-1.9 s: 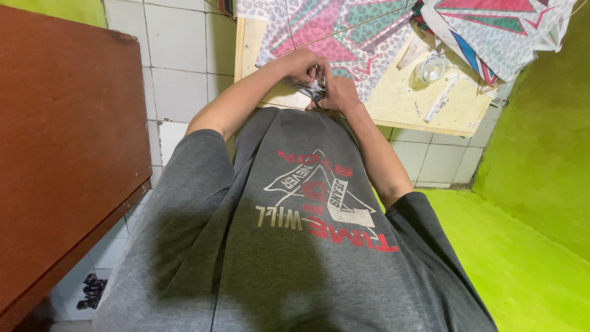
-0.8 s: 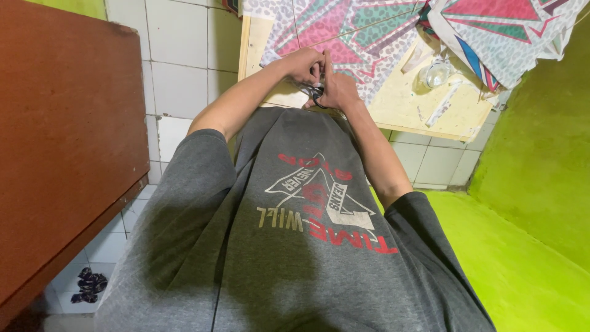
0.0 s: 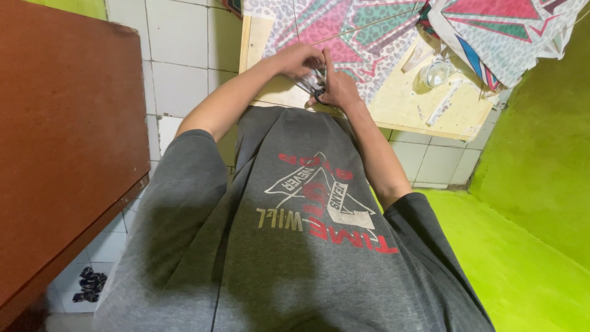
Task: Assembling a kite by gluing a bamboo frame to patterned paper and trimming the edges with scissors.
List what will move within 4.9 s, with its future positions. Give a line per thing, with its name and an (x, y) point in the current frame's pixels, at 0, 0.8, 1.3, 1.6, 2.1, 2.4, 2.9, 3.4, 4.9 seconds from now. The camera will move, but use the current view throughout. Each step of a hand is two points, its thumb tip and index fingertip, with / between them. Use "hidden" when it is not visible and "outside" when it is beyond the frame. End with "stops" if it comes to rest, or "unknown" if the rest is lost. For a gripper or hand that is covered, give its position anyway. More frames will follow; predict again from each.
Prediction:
black-handled scissors: (313, 89) (311, 90) (309, 88) (308, 88) (308, 87) (306, 86) (304, 86) (303, 84) (295, 76)
thin strip of patterned paper: (309, 82) (304, 80) (303, 79) (302, 78) (304, 77) (304, 75) (301, 75) (301, 73) (291, 69)
left hand: (311, 71)/(323, 67) (303, 64)/(308, 66) (300, 63)/(311, 63) (301, 64)/(309, 64) (301, 63)/(309, 64) (300, 62)/(309, 62) (300, 62)/(309, 63) (300, 61)/(308, 62) (299, 63)/(307, 54)
right hand: (307, 102)/(327, 48) (304, 103)/(322, 50) (300, 103)/(320, 47) (298, 100)/(319, 47) (304, 97)/(318, 48) (295, 99)/(317, 44) (295, 98)/(316, 45) (294, 97)/(317, 42) (283, 88)/(311, 33)

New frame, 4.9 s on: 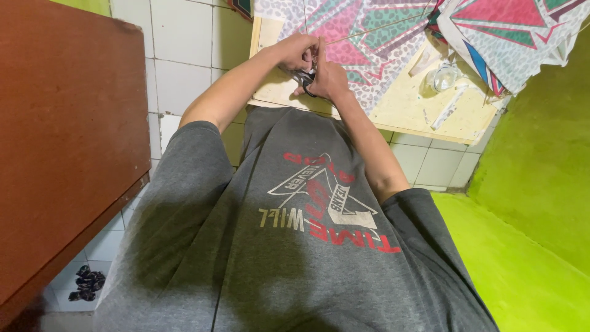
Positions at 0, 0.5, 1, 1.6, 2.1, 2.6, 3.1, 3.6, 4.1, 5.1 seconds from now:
thin strip of patterned paper: (301, 72) hidden hidden hidden hidden hidden (285, 66) (280, 60) (283, 49) (284, 55)
left hand: (309, 66)/(317, 57) (308, 66)/(314, 57) (307, 66)/(312, 54) (308, 65)/(314, 50) (308, 63)/(312, 48) (308, 63)/(311, 49) (304, 62)/(311, 50) (270, 51)/(286, 36) (276, 44)/(283, 32) (272, 51)/(285, 35)
right hand: (291, 91)/(321, 36) (290, 89)/(319, 34) (289, 84)/(316, 33) (283, 85)/(317, 31) (284, 83)/(318, 29) (289, 77)/(315, 28) (286, 81)/(315, 28) (281, 86)/(311, 28) stops

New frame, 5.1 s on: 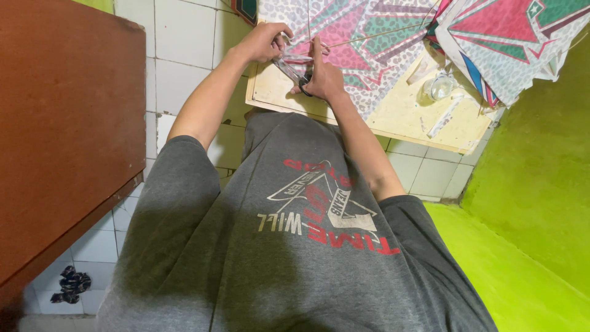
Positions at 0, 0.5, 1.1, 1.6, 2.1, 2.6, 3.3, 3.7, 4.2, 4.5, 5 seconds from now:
black-handled scissors: (299, 77) (295, 76) (292, 71) (291, 71) (291, 69) (294, 67) (361, 77) (390, 116) (392, 122) (398, 118) hidden
leopard-print paper kite with bamboo frame: (354, 41) (353, 43) (353, 41) (352, 43) (353, 41) (352, 42) (347, 50) (361, 62) (376, 75) (377, 64) (372, 57)
thin strip of patterned paper: (289, 59) (292, 56) (291, 52) (290, 51) (290, 51) (289, 47) (283, 77) (278, 98) (347, 130) (382, 109) (438, 123)
left hand: (278, 54)/(292, 40) (283, 59)/(291, 37) (284, 55)/(289, 33) (282, 53)/(288, 33) (283, 56)/(289, 33) (285, 51)/(289, 30) (275, 13)/(268, 15) (287, 58)/(286, 54) (347, 100)/(349, 99) (372, 71)/(374, 82) (425, 104)/(440, 107)
right hand: (288, 91)/(317, 36) (282, 89)/(313, 33) (280, 84)/(311, 31) (279, 85)/(309, 31) (276, 83)/(306, 29) (287, 75)/(308, 30) (342, 79)/(392, 49) (380, 121)/(420, 106) (391, 134)/(415, 117) (401, 129)/(426, 108) (435, 121)/(468, 108)

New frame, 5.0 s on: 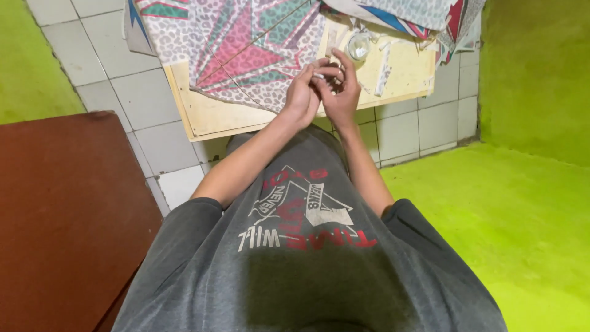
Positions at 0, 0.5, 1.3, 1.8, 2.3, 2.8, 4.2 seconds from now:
thin strip of patterned paper: (319, 77) (331, 92) (401, 70) (390, 71) stops
left hand: (309, 64)/(328, 60) (324, 79)/(336, 77) (194, 94)/(188, 73) (195, 78)/(190, 81) (191, 74)/(183, 71) (188, 79)/(183, 79) (211, 88)/(202, 83)
right hand: (315, 76)/(333, 50) (320, 97)/(332, 60) (397, 75)/(418, 56) (262, 108)/(253, 85) (248, 97)/(235, 77) (251, 96)/(236, 83) (248, 98)/(224, 90)

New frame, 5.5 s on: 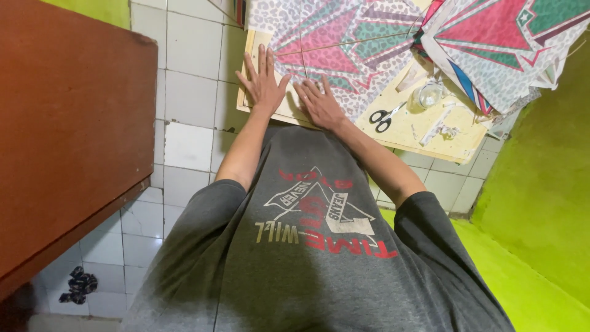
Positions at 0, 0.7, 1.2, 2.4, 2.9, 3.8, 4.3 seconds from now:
left hand: (291, 74)/(268, 48) (286, 68)/(266, 47) (287, 70)/(266, 47) (271, 69)/(261, 48) (270, 66)/(270, 58) (269, 62)/(265, 58) (269, 58)/(266, 55)
right hand: (298, 103)/(293, 83) (291, 109)/(285, 82) (300, 112)/(300, 89) (333, 105)/(341, 85) (376, 78)/(347, 62) (280, 65)/(265, 55) (278, 62)/(265, 57)

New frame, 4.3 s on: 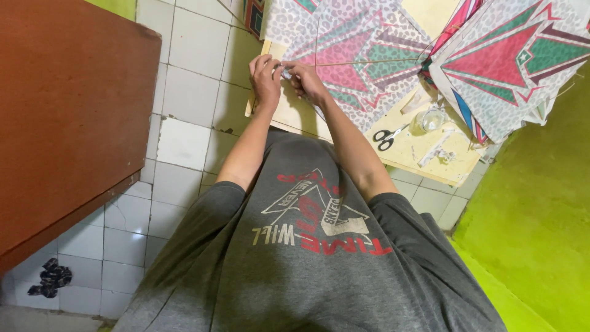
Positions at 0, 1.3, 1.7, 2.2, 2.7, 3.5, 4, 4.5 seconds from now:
leopard-print paper kite with bamboo frame: (353, 63) (352, 62) (354, 60) (354, 58) (354, 61) (355, 81) (357, 87) (358, 90)
left hand: (281, 66)/(279, 63) (274, 64)/(266, 53) (275, 66)/(254, 40) (280, 58)/(253, 41) (284, 63)/(256, 42) (334, 134)/(348, 124) (349, 140)/(346, 137) (355, 149)/(358, 140)
right hand: (292, 72)/(279, 66) (289, 63)/(294, 40) (290, 61)/(301, 32) (289, 60)/(303, 30) (315, 63)/(328, 42) (347, 143)/(361, 124) (354, 155)/(365, 134) (359, 158)/(363, 143)

